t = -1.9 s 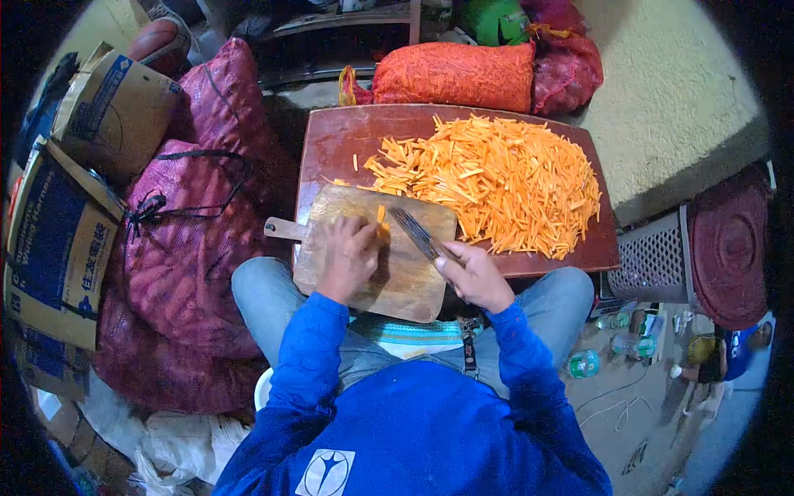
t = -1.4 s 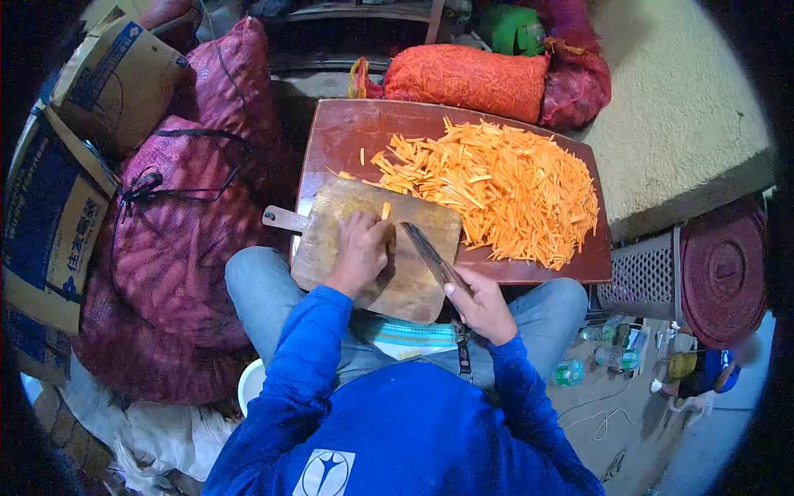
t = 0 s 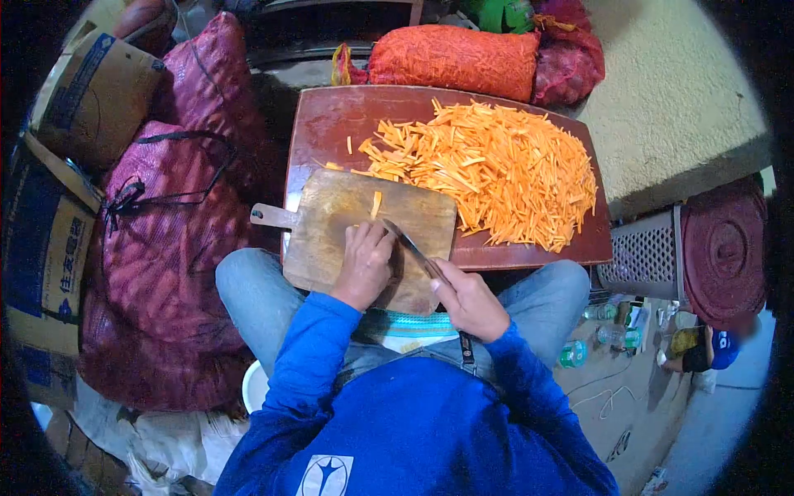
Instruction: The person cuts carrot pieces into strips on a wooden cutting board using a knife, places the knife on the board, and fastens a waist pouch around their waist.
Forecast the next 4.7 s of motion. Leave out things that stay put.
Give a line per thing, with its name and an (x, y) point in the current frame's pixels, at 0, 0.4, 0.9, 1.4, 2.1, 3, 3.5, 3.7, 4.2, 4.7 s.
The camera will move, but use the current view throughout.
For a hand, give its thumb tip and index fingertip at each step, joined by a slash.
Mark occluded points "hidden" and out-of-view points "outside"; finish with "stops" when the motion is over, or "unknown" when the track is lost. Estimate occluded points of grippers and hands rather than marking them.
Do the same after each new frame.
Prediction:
kitchen knife: (417, 254) (417, 251) (417, 252) (417, 274) (425, 222) (426, 217) (457, 211) (426, 240) (424, 233) (420, 254)
carrot piece: hidden hidden hidden (363, 234) (400, 210) (393, 217) (371, 232) (369, 233) (402, 240) (404, 235)
left hand: (382, 254)/(392, 236) (384, 253)/(393, 238) (383, 253)/(391, 243) (353, 229)/(358, 210) (397, 231)/(402, 214) (386, 235)/(388, 225) (370, 248)/(368, 233) (364, 242)/(367, 228) (392, 248)/(400, 234) (390, 253)/(400, 238)
right hand: (436, 283)/(431, 264) (437, 278)/(428, 261) (437, 278)/(432, 263) (445, 300)/(436, 286) (437, 247)/(432, 239) (427, 240)/(423, 224) (455, 236)/(454, 217) (432, 262)/(430, 240) (435, 258)/(434, 251) (429, 286)/(430, 255)

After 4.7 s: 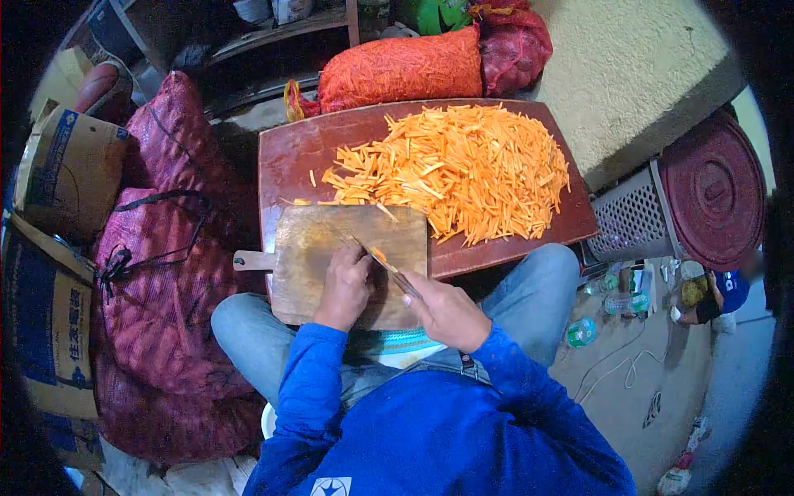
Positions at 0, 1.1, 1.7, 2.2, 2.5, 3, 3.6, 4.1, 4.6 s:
kitchen knife: (392, 272) (379, 260) (383, 244) (427, 192) (398, 221) (414, 220) (452, 191) (443, 194) (440, 197)
left hand: (367, 275)/(374, 259) (370, 276)/(370, 262) (365, 270)/(364, 265) (338, 257)/(337, 256) (338, 253)/(336, 252) (356, 195)/(355, 172) (348, 168)/(344, 152) (339, 170)/(338, 162) (367, 185)/(366, 170)
right hand: (407, 300)/(403, 270) (399, 290)/(395, 269) (403, 273)/(395, 252) (443, 215)/(441, 198) (419, 240)/(414, 225) (436, 227)/(425, 216) (465, 207)/(458, 196) (454, 213)/(449, 200) (451, 219)/(446, 203)

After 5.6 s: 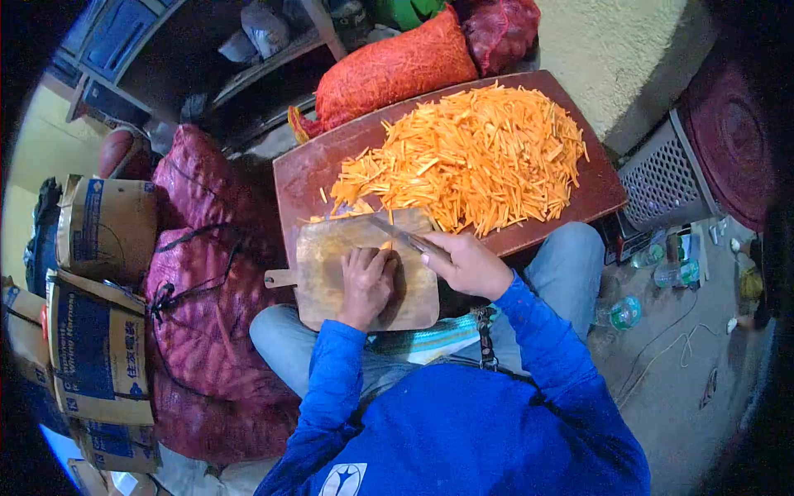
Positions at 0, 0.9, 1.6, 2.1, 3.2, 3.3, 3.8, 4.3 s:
kitchen knife: (408, 238) (394, 260) (387, 256) (385, 249) (401, 240) (401, 239) (402, 242) (401, 271)
carrot piece: hidden hidden hidden hidden (349, 189) (348, 190) (383, 258) (381, 261)
left hand: (385, 269)/(390, 251) (383, 267)/(381, 250) (382, 264)/(379, 251) (377, 264)/(376, 254) (346, 196)/(341, 182) (343, 196)/(340, 185) (380, 284)/(385, 268) (374, 283)/(376, 266)
right hand: (425, 256)/(418, 242) (411, 280)/(406, 261) (405, 280)/(401, 263) (406, 273)/(402, 254) (421, 265)/(419, 250) (420, 265)/(419, 249) (420, 261)/(415, 247) (421, 294)/(416, 277)

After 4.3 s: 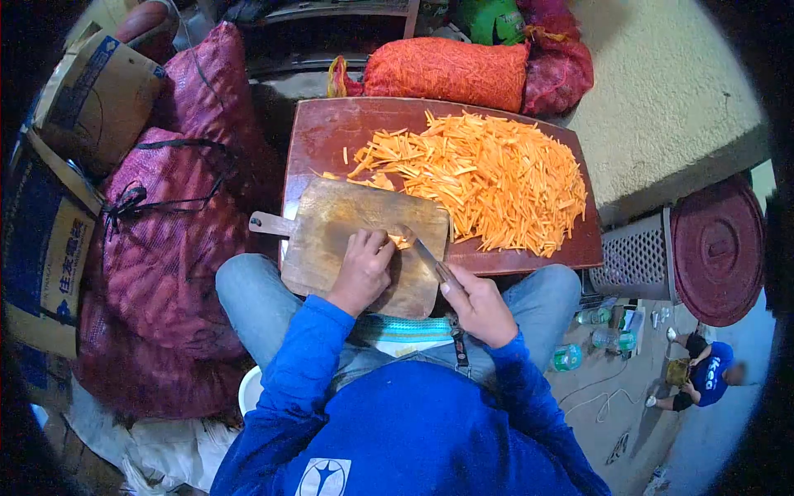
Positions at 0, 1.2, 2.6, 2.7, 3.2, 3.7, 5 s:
kitchen knife: (429, 258) (396, 246) (425, 237) (427, 240) (440, 234) (453, 230) (451, 226)
carrot piece: (398, 242) (396, 238) (423, 229) (425, 230) hidden hidden hidden
left hand: (383, 261)/(391, 245) (382, 261)/(388, 246) (373, 250)/(377, 243) (370, 252)/(375, 245) (379, 246)/(395, 223) (391, 170)/(397, 145) (388, 153)/(391, 143)
right hand: (445, 286)/(441, 268) (410, 274)/(409, 257) (434, 265)/(435, 243) (434, 265)/(435, 243) (445, 261)/(442, 244) (465, 243)/(454, 239) (460, 238)/(453, 240)

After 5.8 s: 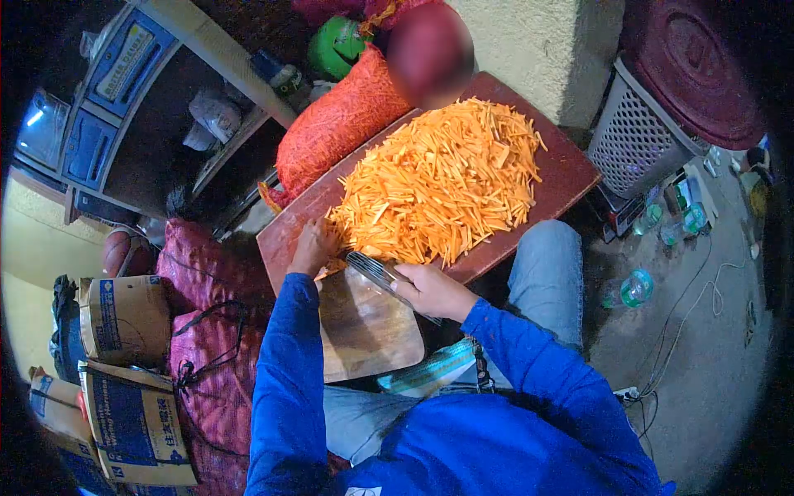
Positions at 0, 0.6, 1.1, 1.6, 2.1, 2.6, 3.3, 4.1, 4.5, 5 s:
kitchen knife: (382, 277) (381, 278) (378, 280) (364, 303) (355, 307) (351, 305) (346, 309) (355, 310) stops
carrot piece: hidden (325, 245) (355, 296) (353, 297) (352, 297) (346, 297) (348, 298) stops
left hand: (332, 232)/(328, 214) (317, 253)/(317, 228) (361, 311)/(361, 301) (348, 314)/(352, 302) (351, 319)/(353, 303) (350, 318)/(351, 304) stops
right hand: (392, 284)/(400, 286) (394, 284)/(396, 282) (393, 291)/(392, 287) (387, 322)/(380, 306) (379, 329)/(370, 306) (371, 325)/(361, 306) (364, 326)/(356, 305) (371, 327)/(365, 308) (368, 328)/(360, 308) (366, 331)/(357, 311)

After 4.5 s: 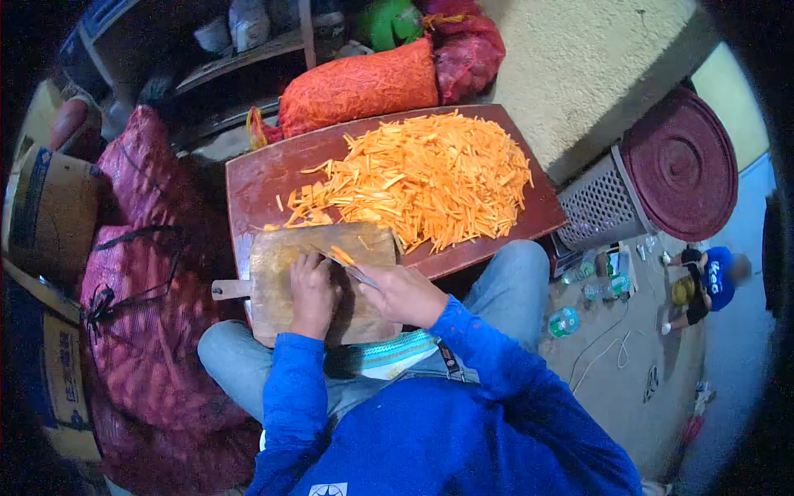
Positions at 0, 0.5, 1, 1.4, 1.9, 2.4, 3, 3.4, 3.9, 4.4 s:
kitchen knife: (350, 268) (355, 269) (357, 265) (358, 257) (393, 210) (373, 246) (371, 229) (377, 231) stops
left hand: (334, 283)/(330, 263) (331, 283)/(330, 263) (331, 278)/(326, 265) (324, 264)/(318, 251) (317, 268)/(317, 264) (321, 272)/(321, 260) (315, 187)/(304, 186) (325, 183)/(316, 178) (321, 198)/(322, 193) (336, 205)/(329, 198)
right hand: (364, 290)/(356, 267) (368, 292)/(359, 269) (369, 288)/(361, 265) (375, 285)/(367, 260) (406, 236)/(402, 218) (383, 266)/(378, 247) (394, 253)/(388, 243) (396, 255)/(393, 245) stops

